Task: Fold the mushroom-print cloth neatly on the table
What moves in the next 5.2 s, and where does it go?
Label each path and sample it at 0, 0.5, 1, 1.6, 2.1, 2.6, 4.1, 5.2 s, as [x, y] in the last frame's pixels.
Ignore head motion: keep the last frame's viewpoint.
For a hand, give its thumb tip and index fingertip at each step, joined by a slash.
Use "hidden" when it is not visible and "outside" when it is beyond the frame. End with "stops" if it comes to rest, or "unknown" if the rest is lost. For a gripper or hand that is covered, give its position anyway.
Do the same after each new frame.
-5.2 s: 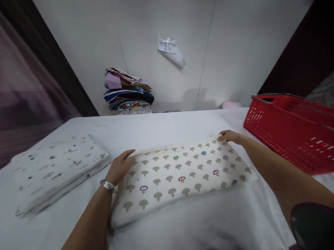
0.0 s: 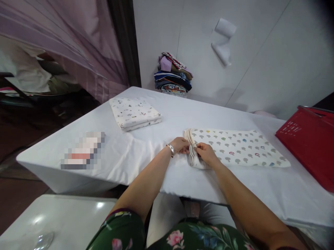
left hand: [192, 144]/[190, 145] [192, 145]/[190, 145] [194, 145]/[191, 144] [192, 147]/[190, 143] [188, 143]/[186, 142] [191, 147]/[187, 145] [192, 141]/[185, 140] [185, 143]/[183, 140]
right hand: [194, 148]/[194, 150] [191, 149]/[194, 150] [193, 148]/[195, 150] [190, 149]/[194, 150] [196, 148]/[198, 149] [196, 148]/[195, 148] [190, 147]/[188, 147] [189, 136]/[186, 129]

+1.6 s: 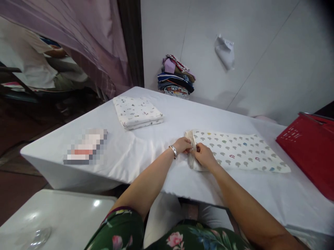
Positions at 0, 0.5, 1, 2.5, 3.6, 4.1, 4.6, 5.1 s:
white mushroom-print cloth: [236, 151] [237, 151] [237, 152] [238, 150] [236, 150] [232, 149] [208, 146] [205, 146]
left hand: [193, 148]/[192, 144] [189, 144]/[187, 143] [192, 148]/[188, 146] [193, 142]/[186, 141] [186, 144]/[184, 141] [183, 138]/[181, 136] unknown
right hand: [191, 150]/[194, 151] [197, 149]/[198, 150] [196, 150]/[196, 149] [191, 148]/[189, 148] [190, 137]/[188, 130] [201, 146]/[199, 137] [220, 154]/[218, 146] [252, 146]/[252, 143]

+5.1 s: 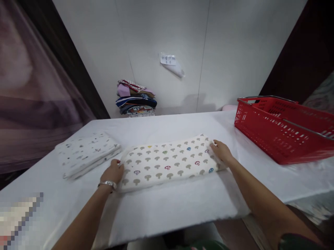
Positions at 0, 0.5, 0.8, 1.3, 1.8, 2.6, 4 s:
white mushroom-print cloth: [170, 162] [171, 162] [170, 162] [171, 159] [168, 160] [168, 162] [179, 163]
left hand: [122, 164]/[119, 163] [172, 149]/[170, 145] [191, 146]/[188, 139] [195, 139]/[191, 135] [199, 137]/[196, 134] [201, 137]/[201, 136] [133, 155]/[123, 158]
right hand: [211, 144]/[212, 141] [212, 144]/[211, 145] [212, 144]/[213, 147] [210, 148]/[208, 149] [214, 146]/[212, 146] stops

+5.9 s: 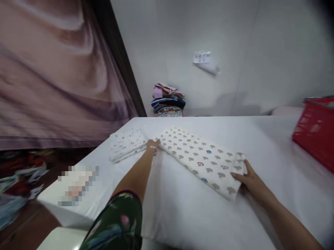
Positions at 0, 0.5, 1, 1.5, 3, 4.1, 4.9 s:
white mushroom-print cloth: [197, 156] [191, 151] [192, 150] [192, 150] [194, 152] [197, 154] [201, 156]
left hand: [160, 139]/[155, 140] [228, 164]/[227, 162] [241, 163]/[232, 157] [234, 160]/[231, 158] [242, 155]/[238, 155] [238, 170]/[235, 161] [205, 178]/[212, 168]
right hand: [229, 173]/[245, 162] [241, 168]/[244, 165] [236, 169]/[244, 159] [242, 153]/[240, 157] [242, 154]/[240, 156] [242, 156]/[244, 158] [246, 160]/[254, 153]

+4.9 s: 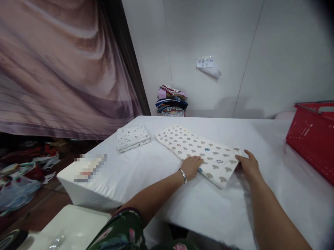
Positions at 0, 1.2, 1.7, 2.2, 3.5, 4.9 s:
white mushroom-print cloth: [196, 151] [202, 156] [201, 157] [200, 157] [197, 156] [195, 154]
left hand: [198, 169]/[205, 161] [164, 146]/[162, 143] [161, 136]/[157, 134] [165, 135]/[163, 128] [181, 136]/[184, 135] [157, 135]/[162, 135]

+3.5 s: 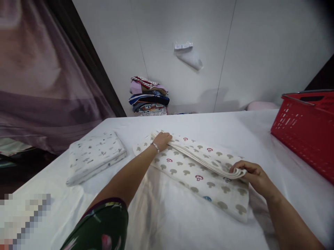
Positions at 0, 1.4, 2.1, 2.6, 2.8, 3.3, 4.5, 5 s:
white mushroom-print cloth: [192, 168] [193, 175] [171, 223] [160, 222] [165, 212] [161, 201] [140, 186] [147, 181]
left hand: [167, 143]/[171, 140] [134, 151]/[142, 149] [92, 241]/[113, 216] outside outside outside [88, 210]/[83, 216] [99, 190]/[96, 188]
right hand: [236, 172]/[232, 172] [243, 211]/[244, 209] outside outside [243, 248]/[228, 222] [237, 163]/[234, 156] [161, 132]/[166, 126] [179, 141]/[186, 137]

